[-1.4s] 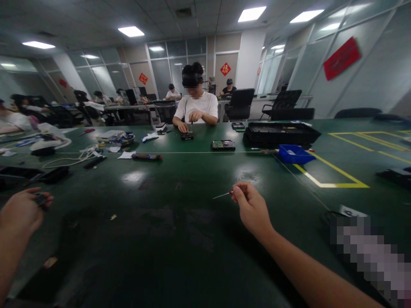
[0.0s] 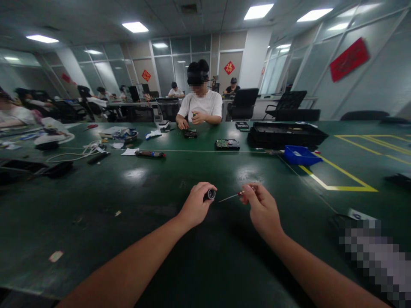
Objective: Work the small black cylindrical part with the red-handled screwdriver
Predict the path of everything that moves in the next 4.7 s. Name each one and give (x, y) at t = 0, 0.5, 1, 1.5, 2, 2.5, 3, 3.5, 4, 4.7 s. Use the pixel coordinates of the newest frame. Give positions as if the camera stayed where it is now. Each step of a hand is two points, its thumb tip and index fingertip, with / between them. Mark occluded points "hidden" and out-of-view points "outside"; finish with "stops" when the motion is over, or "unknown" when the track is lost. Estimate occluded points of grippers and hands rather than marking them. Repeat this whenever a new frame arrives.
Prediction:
right hand: (246, 185)/(242, 188) (243, 188)/(240, 187) (238, 193)/(237, 191) (239, 193)/(233, 192) (239, 191)/(236, 188) (240, 188)/(238, 187) (247, 182)/(244, 186) (240, 188)/(236, 190) (245, 186)/(241, 188) (245, 187)/(241, 192)

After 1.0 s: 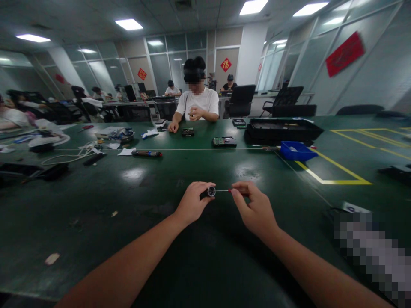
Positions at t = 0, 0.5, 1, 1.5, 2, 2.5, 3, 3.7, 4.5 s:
small round metal insert: (211, 191) (211, 191) (211, 192) (210, 189) (211, 191) (211, 192) (211, 192) (214, 195) (217, 199)
right hand: (233, 190)/(232, 188) (234, 189)/(228, 188) (234, 188)/(231, 185) (235, 185)/(233, 184) (243, 179)/(239, 183) (235, 185)/(232, 187) (240, 182)/(236, 185) stops

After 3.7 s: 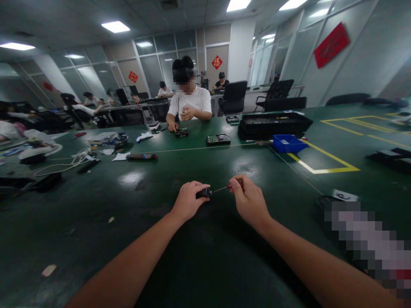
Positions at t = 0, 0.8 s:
left hand: (207, 198)/(211, 186) (208, 189)/(206, 186)

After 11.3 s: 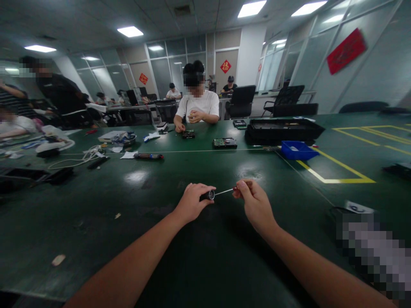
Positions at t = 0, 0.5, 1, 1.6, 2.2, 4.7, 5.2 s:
small black cylindrical part: (208, 196) (208, 196) (209, 197) (194, 180) (214, 191) hidden (36, 203)
left hand: (213, 201)/(217, 189) (213, 201)/(216, 188) (213, 203)/(217, 191) (201, 180)/(200, 175) (219, 194)/(218, 192) unknown

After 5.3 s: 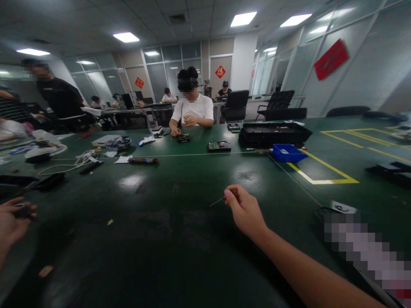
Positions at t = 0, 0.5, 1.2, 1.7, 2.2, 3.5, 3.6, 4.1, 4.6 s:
small black cylindrical part: (23, 210) (45, 204) (174, 182) (206, 204) (202, 199) (203, 197) (202, 197) (202, 197) (204, 200)
small round metal insert: hidden hidden hidden (206, 205) (204, 199) (205, 197) (204, 197) (204, 196) (206, 199)
left hand: (29, 212)/(24, 204) (51, 203)/(49, 193) (176, 181)/(181, 168) (206, 210)/(212, 195) (205, 204)/(209, 194) stops
right hand: (226, 191)/(224, 195) (227, 191)/(224, 195) (227, 191)/(224, 195) (224, 192)/(223, 196) (224, 192)/(225, 200) (224, 196)/(221, 195) (224, 193)/(221, 196) (226, 193)/(224, 188) (233, 183)/(232, 189)

